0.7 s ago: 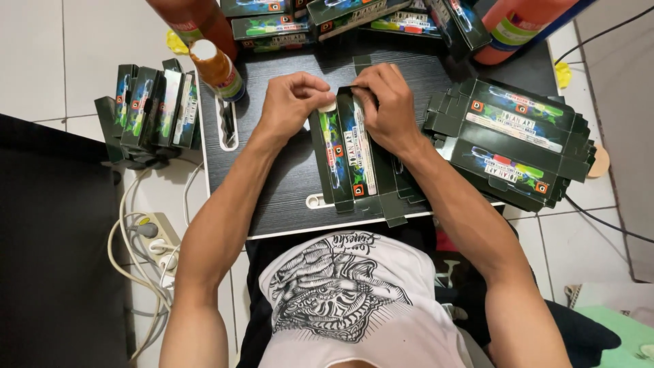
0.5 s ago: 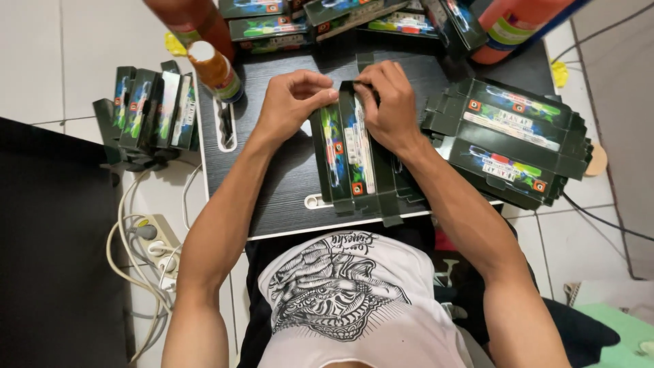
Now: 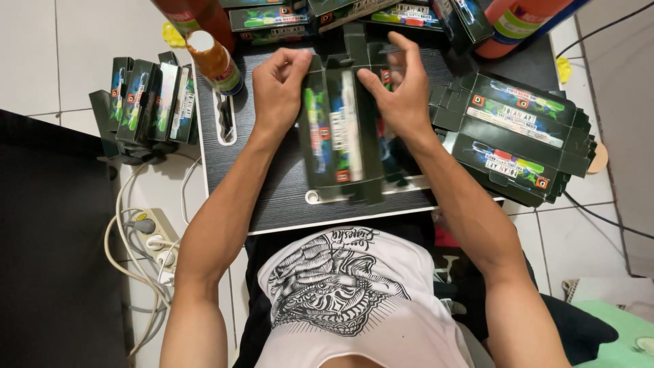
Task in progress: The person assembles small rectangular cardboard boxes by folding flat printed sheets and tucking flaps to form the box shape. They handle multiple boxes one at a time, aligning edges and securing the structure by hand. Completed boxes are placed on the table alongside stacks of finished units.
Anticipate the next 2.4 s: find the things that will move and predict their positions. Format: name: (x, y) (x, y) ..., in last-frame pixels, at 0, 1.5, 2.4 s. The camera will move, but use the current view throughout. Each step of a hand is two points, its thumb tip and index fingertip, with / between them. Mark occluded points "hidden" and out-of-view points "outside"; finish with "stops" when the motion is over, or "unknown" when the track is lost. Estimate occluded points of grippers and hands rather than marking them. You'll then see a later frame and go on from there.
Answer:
dark green printed cardboard box blank: (345, 127) (329, 100) (323, 98)
left hand: (309, 54)/(313, 64) (354, 123)/(348, 119) (334, 134)/(311, 111)
right hand: (362, 70)/(389, 35) (390, 69)/(386, 61) (357, 105)/(358, 79)

